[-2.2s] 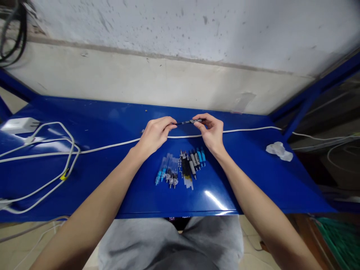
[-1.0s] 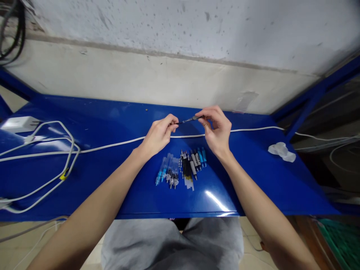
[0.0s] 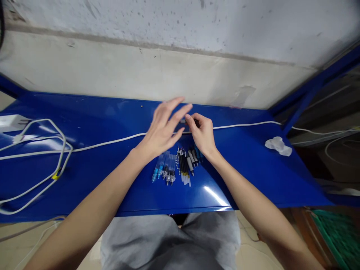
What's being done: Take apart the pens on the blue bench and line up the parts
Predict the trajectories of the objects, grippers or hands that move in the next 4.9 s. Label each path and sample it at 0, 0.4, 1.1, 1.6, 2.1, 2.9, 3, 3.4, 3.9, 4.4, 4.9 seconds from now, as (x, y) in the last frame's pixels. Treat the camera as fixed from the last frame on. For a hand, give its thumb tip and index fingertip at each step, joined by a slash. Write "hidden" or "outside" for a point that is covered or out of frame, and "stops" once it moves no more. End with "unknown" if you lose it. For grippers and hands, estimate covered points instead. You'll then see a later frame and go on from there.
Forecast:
clear pen with grey grip: (181, 122) (180, 125) (181, 122) (180, 132) (179, 135) stops
clear pen barrel with blue clicker: (156, 169) (156, 169) (156, 169) (156, 169) (156, 169) (156, 169) (156, 169) (156, 169) (159, 170) (165, 141) (171, 109)
left hand: (183, 129)/(191, 109) (177, 125)/(177, 127) (180, 126)/(178, 125) (181, 134)/(176, 134) (180, 138)/(176, 138) (178, 134)/(180, 134) (178, 134)/(180, 134) (178, 130)/(180, 130) (160, 157)/(160, 153) (156, 154)/(159, 148) (171, 110)/(176, 104)
right hand: (186, 115)/(186, 126) (187, 114)/(190, 133) (185, 121)/(186, 127) (209, 108)/(202, 113) (206, 121)/(199, 106) (205, 129)/(195, 125) (204, 130)/(194, 124) (202, 126)/(188, 113) (203, 130)/(190, 126) (197, 127)/(189, 129) (193, 121)/(190, 126)

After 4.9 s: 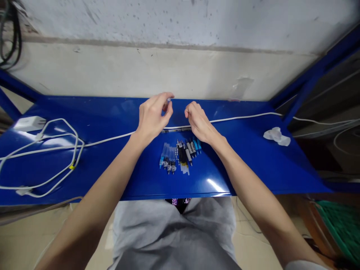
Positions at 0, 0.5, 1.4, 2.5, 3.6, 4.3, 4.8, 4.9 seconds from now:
clear pen barrel with blue clicker: (167, 103) hidden hidden hidden hidden (176, 124) (178, 124) (177, 121)
black ink refill: hidden hidden (182, 153) (181, 156) (184, 119) (188, 108) stops
left hand: (168, 105)/(173, 99) (170, 115)/(175, 110) (174, 116)/(179, 113) (174, 117)/(181, 113) (169, 115)/(178, 107) (178, 124)/(183, 122) (182, 125)/(183, 126) (181, 122)/(182, 124)
right hand: (190, 114)/(186, 119) (191, 122)/(183, 124) (179, 153)/(178, 148) (184, 176)/(173, 140) (182, 137)/(187, 101) (180, 121)/(200, 89) (186, 118)/(197, 95) (193, 114)/(198, 97)

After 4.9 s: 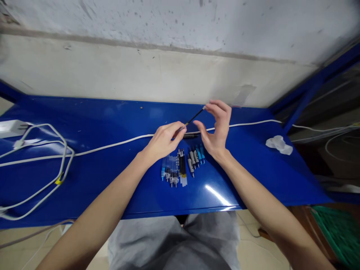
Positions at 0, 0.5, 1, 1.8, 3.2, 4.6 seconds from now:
clear pen barrel with blue clicker: (181, 129) (175, 132) (175, 134) (168, 127) stops
black ink refill: (195, 117) (186, 131) (187, 131) (182, 122) stops
left hand: (186, 130)/(186, 132) (184, 131)/(182, 132) (187, 133)/(183, 136) (177, 124)/(175, 129) stops
right hand: (199, 123)/(205, 106) (192, 123)/(200, 119) (188, 124)/(194, 127) (207, 129)/(199, 114) (190, 137)/(185, 141) (205, 138)/(190, 132)

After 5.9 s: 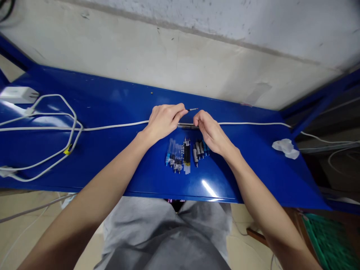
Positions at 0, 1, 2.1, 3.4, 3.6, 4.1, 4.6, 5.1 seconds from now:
clear pen barrel with blue clicker: (174, 114) (174, 114) (175, 114) (179, 118) (179, 119) (175, 122) (173, 123) (170, 121)
black ink refill: (191, 110) (190, 109) (190, 111) (194, 116) (193, 118) hidden hidden hidden
blue pen grip with tip: (208, 144) (208, 144) (208, 144) (208, 144) (208, 144) (208, 144) (208, 144) (233, 96)
left hand: (186, 111)/(182, 118) (185, 110)/(181, 117) (186, 111)/(182, 118) (187, 117)/(192, 117) (189, 119)/(192, 119) (193, 124)/(193, 127) (193, 122)/(196, 123) (191, 120)/(192, 123)
right hand: (201, 124)/(196, 128) (217, 117)/(228, 88) (182, 148)/(182, 144) (203, 116)/(206, 109) (199, 117)/(202, 112) (196, 122)/(196, 115) (205, 158)/(212, 124) (246, 100)/(234, 92)

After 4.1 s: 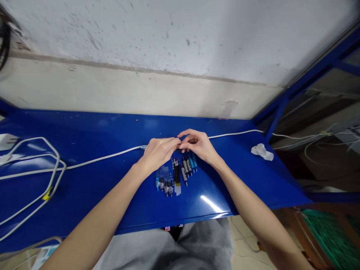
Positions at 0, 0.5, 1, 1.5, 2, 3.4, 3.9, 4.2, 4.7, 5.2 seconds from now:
blue pen grip with tip: (195, 160) (195, 160) (205, 119) (186, 136) (183, 134) hidden (181, 141) (183, 138) stops
left hand: (178, 144)/(179, 147) (178, 143)/(181, 143) (175, 142)/(178, 143) (177, 142)/(179, 143) (175, 139)/(177, 139) (176, 149)/(192, 133) (168, 148)/(183, 126) (171, 137)/(171, 139) (169, 140)/(171, 140) (171, 139)/(170, 142)
right hand: (179, 144)/(179, 137) (193, 175)/(194, 142) (214, 122)/(205, 115) (193, 125)/(186, 133) (191, 126)/(186, 131) (179, 142)/(175, 144) (175, 143)/(172, 142) (177, 140)/(176, 137) (176, 140)/(176, 141) (181, 138)/(178, 139)

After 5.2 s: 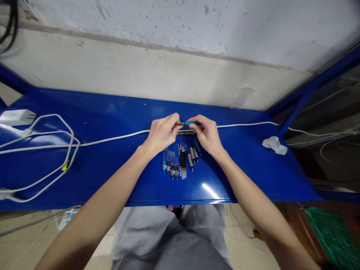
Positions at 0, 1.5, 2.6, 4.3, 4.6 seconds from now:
clear pen barrel with blue clicker: (172, 124) (176, 132) (176, 138) stops
blue pen grip with tip: (191, 124) (194, 132) (192, 137) stops
left hand: (178, 125)/(178, 127) (182, 132)/(181, 133) (177, 123)/(182, 124) unknown
right hand: (189, 123)/(186, 125) (218, 114)/(221, 100) (206, 131)/(195, 127) unknown

